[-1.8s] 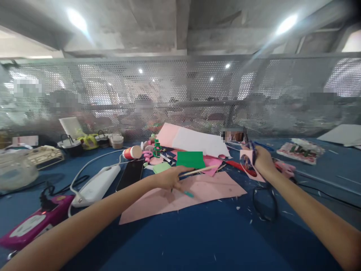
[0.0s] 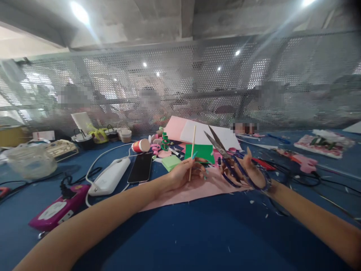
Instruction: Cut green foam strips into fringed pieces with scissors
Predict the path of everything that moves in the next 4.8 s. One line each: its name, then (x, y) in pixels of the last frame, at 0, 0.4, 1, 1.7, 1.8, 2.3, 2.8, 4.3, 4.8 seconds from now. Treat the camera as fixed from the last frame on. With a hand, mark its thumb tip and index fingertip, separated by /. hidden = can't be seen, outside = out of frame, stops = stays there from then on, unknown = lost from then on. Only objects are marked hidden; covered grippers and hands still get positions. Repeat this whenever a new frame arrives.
thin wooden stick: (192, 153) (190, 155) (189, 155) (186, 173) (190, 173) (194, 179) stops
blue-handled scissors: (227, 157) (232, 154) (231, 153) (234, 155) (230, 155) (230, 155) (228, 155) (224, 160) (224, 160)
left hand: (196, 157)/(205, 162) (192, 153)/(206, 158) (192, 153)/(201, 155) (202, 166)/(205, 158) (205, 173)/(208, 155) (201, 169)/(205, 154) (203, 168)/(205, 162) stops
right hand: (247, 155)/(221, 167) (243, 146)/(226, 162) (244, 147)/(228, 166) (227, 160)/(232, 161) (226, 162)/(233, 162) (228, 162)/(231, 159) (227, 164)/(233, 157) (223, 165)/(230, 161) (223, 166)/(229, 157)

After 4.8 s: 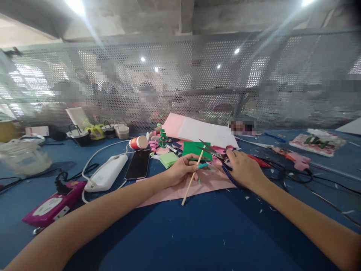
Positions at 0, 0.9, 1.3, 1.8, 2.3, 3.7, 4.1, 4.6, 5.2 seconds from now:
blue-handled scissors: (221, 157) (220, 158) (220, 157) (220, 158) (222, 155) (222, 158) (220, 158) (220, 157) (235, 145)
right hand: (220, 163)/(225, 155) (220, 162)/(226, 161) (219, 163)/(228, 157) (220, 163)/(228, 160) (220, 162)/(230, 155) (222, 162)/(230, 159) (220, 166)/(227, 158) (220, 164)/(229, 156) (232, 154)/(245, 153)

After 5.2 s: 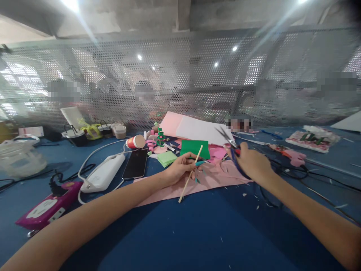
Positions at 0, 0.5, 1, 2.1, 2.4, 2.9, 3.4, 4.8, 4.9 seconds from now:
blue-handled scissors: (232, 144) (218, 157) stops
right hand: (230, 152)/(242, 151) (218, 162)/(226, 152) (218, 163)/(227, 152) (218, 164)/(226, 159) (219, 161)/(227, 159) (218, 163)/(225, 154) (218, 162)/(226, 156) (219, 162)/(227, 160) (220, 162)/(228, 161)

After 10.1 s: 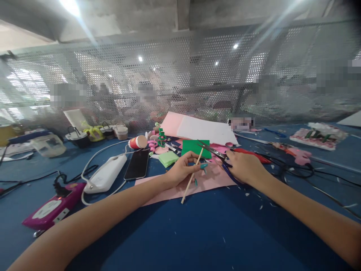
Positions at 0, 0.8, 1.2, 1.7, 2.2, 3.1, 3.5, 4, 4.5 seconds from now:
right hand: (220, 162)/(228, 158) (223, 157)/(232, 158) (223, 157)/(232, 152) (221, 160)/(229, 154) (222, 162)/(229, 161) (219, 161)/(227, 157) (221, 159)/(228, 159) (219, 159)/(227, 156) (219, 158)/(226, 156)

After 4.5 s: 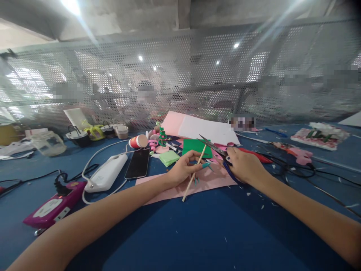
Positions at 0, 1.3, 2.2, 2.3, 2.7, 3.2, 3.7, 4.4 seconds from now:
thin wooden stick: (194, 173) (194, 174) (194, 174) (194, 174) (189, 166) (188, 153) (196, 149) (198, 146)
left hand: (205, 165)/(203, 159) (205, 166)/(202, 160) (205, 166)/(203, 160) (204, 165)/(203, 160) (194, 153)/(193, 150) (188, 150)/(187, 146) (183, 145)/(185, 148) (184, 147)/(186, 147)

